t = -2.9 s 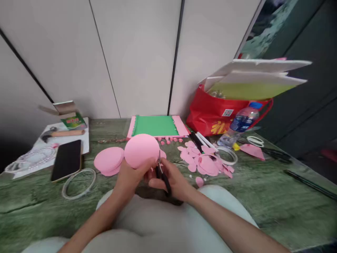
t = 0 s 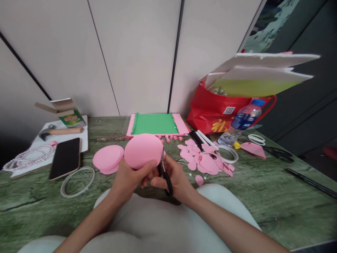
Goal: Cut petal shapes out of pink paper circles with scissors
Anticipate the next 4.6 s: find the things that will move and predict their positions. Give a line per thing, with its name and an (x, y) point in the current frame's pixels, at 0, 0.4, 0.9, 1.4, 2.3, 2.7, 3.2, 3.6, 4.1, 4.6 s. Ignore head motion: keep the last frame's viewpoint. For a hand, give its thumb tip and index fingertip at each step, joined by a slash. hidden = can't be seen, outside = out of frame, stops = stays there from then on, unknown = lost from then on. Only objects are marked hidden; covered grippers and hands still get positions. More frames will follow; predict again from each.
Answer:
pink paper circle: (143, 151) (144, 149) (144, 148) (145, 149) (146, 147) (147, 144) (146, 151) (146, 149) (146, 147) (143, 148)
left hand: (156, 163)/(150, 177) (155, 162)/(150, 173) (153, 161)/(147, 174) (155, 162)/(151, 173) (154, 162)/(148, 174) (152, 158)/(149, 168) (155, 162)/(150, 174) (155, 162)/(149, 172) (152, 160)/(145, 173) (153, 160)/(146, 174)
right hand: (150, 183)/(155, 169) (152, 183)/(156, 169) (152, 179)/(158, 172) (150, 183)/(157, 170) (152, 178)/(158, 169) (152, 176)/(158, 171) (152, 181)/(158, 169) (152, 182)/(159, 167) (152, 178)/(158, 170) (150, 184)/(157, 173)

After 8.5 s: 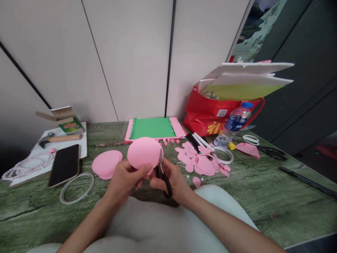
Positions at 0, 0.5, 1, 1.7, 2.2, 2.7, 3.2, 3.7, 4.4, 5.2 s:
left hand: (153, 167)/(147, 175) (151, 164)/(145, 173) (150, 160)/(148, 165) (150, 161)/(148, 175) (151, 164)/(146, 177) (150, 165)/(144, 176) (149, 162)/(146, 173) (152, 166)/(144, 176) (147, 162)/(141, 173) (152, 167)/(145, 175)
right hand: (150, 184)/(153, 170) (149, 182)/(156, 172) (148, 184)/(154, 176) (146, 192)/(153, 178) (147, 189)/(156, 170) (148, 187)/(155, 173) (147, 187)/(154, 176) (147, 190)/(154, 169) (149, 183)/(156, 173) (147, 190)/(156, 170)

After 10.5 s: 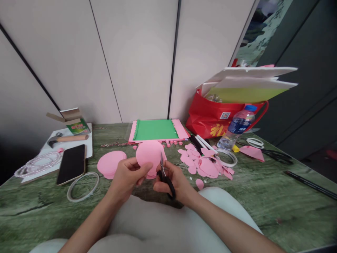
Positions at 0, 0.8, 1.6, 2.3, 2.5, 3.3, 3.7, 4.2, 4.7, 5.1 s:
left hand: (154, 165)/(147, 172) (150, 160)/(145, 169) (154, 167)/(150, 170) (150, 160)/(145, 168) (152, 160)/(150, 164) (155, 167)/(148, 173) (152, 164)/(147, 171) (154, 166)/(149, 174) stops

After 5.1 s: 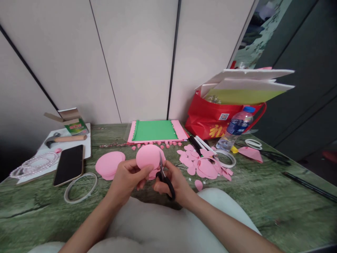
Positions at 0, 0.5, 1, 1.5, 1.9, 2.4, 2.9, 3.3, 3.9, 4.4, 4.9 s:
left hand: (154, 167)/(148, 175) (153, 164)/(147, 172) (155, 168)/(148, 175) (154, 167)/(147, 175) (151, 161)/(148, 168) (154, 167)/(149, 175) (153, 166)/(150, 173) (152, 164)/(148, 170) (153, 165)/(150, 173) (155, 167)/(152, 174) (153, 165)/(148, 173)
right hand: (151, 189)/(159, 172) (151, 187)/(158, 172) (150, 192)/(155, 171) (150, 191)/(157, 174) (151, 188)/(157, 176) (149, 197)/(156, 176) (150, 195)/(156, 176) (150, 190)/(157, 178) (148, 197)/(155, 180) (150, 193)/(155, 177) (150, 192)/(156, 178)

